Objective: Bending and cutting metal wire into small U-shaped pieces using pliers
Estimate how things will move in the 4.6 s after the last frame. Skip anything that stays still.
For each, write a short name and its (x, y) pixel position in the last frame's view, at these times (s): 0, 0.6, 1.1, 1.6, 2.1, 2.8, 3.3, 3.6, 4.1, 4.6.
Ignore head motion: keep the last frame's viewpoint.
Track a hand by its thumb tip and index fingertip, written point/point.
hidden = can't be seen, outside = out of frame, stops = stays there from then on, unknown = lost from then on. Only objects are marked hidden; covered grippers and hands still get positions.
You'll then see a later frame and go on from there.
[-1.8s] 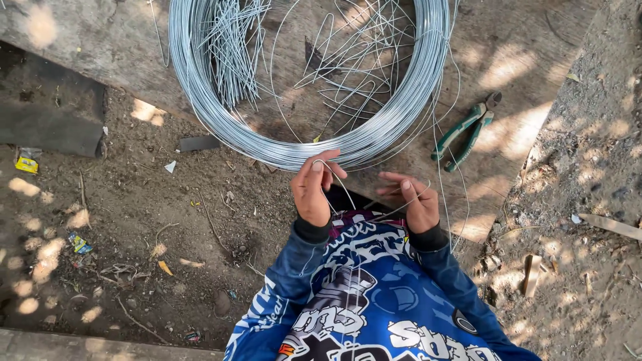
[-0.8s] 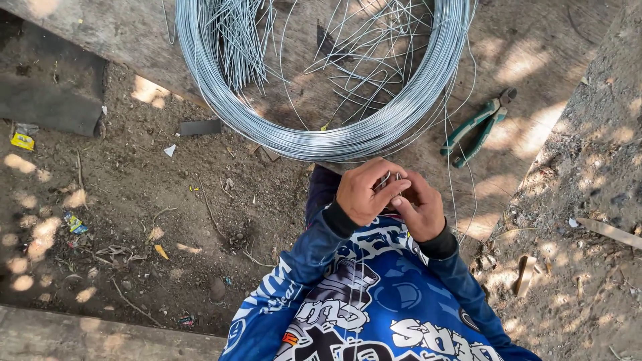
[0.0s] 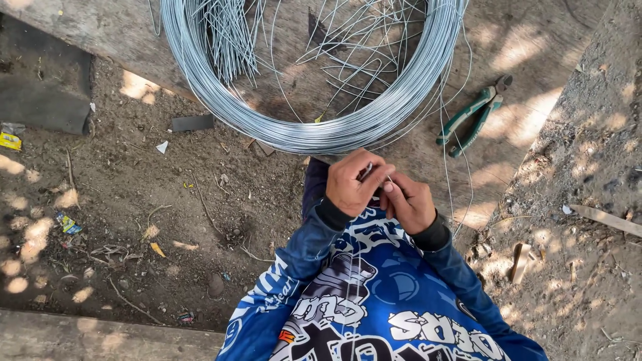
thin bent metal wire piece: (385, 176) (360, 167) (361, 170) (367, 170) (369, 173) (391, 172) (385, 169) (385, 177) (379, 178) (371, 173)
left hand: (393, 165)/(386, 168) (348, 129)/(357, 148) (356, 127)/(360, 151) (371, 128)/(370, 152) (377, 133)/(373, 154) (396, 145)/(393, 166) (388, 143)/(391, 158) (387, 148)/(388, 169) (383, 151)/(383, 170) (369, 143)/(373, 161)
right hand: (388, 183)/(377, 192) (374, 202)/(360, 205) (366, 218)/(355, 218) (365, 218)/(351, 227) (365, 213)/(352, 222) (380, 189)/(372, 211) (384, 184)/(368, 205) (392, 177)/(369, 202) (384, 185)/(362, 207) (381, 200)/(375, 221)

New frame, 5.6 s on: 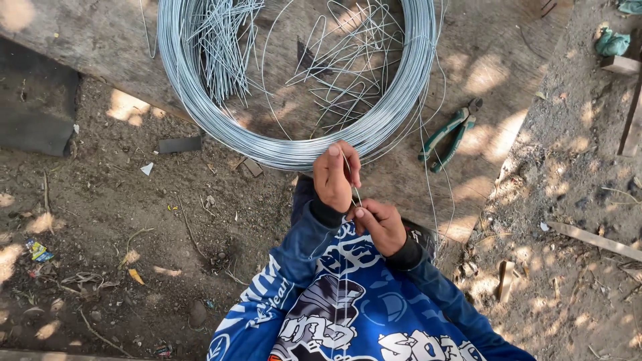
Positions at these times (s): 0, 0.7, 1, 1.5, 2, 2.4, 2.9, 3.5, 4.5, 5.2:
thin bent metal wire piece: (354, 185) (350, 185) (350, 185) (349, 193) (349, 195) (350, 201) (352, 199) (355, 197) outside outside
left hand: (332, 147)/(361, 170) (337, 134)/(351, 164) (334, 133)/(351, 164) (336, 135)/(352, 168) (338, 133)/(347, 170) (333, 131)/(346, 170) (337, 130)/(350, 167) (356, 132)/(358, 170) (305, 67)/(293, 53) (319, 84)/(304, 66)
right hand: (357, 210)/(350, 218) (351, 219)/(346, 228) (350, 221)/(341, 235) (348, 232)/(346, 250) (348, 231)/(347, 249) (356, 235)/(361, 257) (351, 233)/(354, 254) (353, 230)/(359, 252) (366, 193)/(364, 195) (366, 193)/(364, 193)

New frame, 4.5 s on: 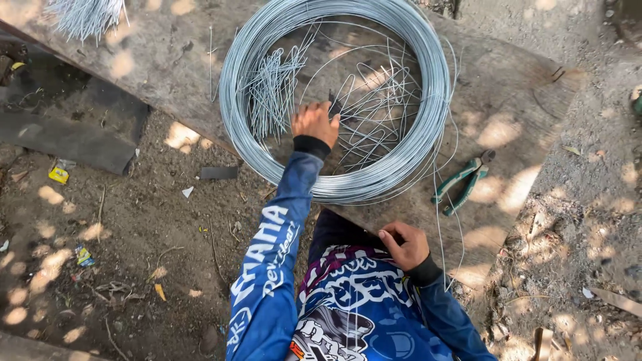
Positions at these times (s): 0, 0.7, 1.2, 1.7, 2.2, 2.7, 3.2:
thin bent metal wire piece: hidden (349, 126) (408, 208) (384, 220) (376, 235) (379, 250) (386, 246)
left hand: (338, 118)/(328, 106) (349, 131)/(339, 116) (392, 231)/(390, 226) (388, 217)/(382, 219) (371, 216)/(373, 230) (381, 229)/(377, 250) (393, 216)/(388, 248)
right hand: (383, 231)/(380, 232) (382, 230)/(381, 231) (398, 219)/(387, 210) (371, 231)/(370, 224) (372, 249)/(369, 253) (368, 261)/(364, 273) (371, 259)/(374, 275)

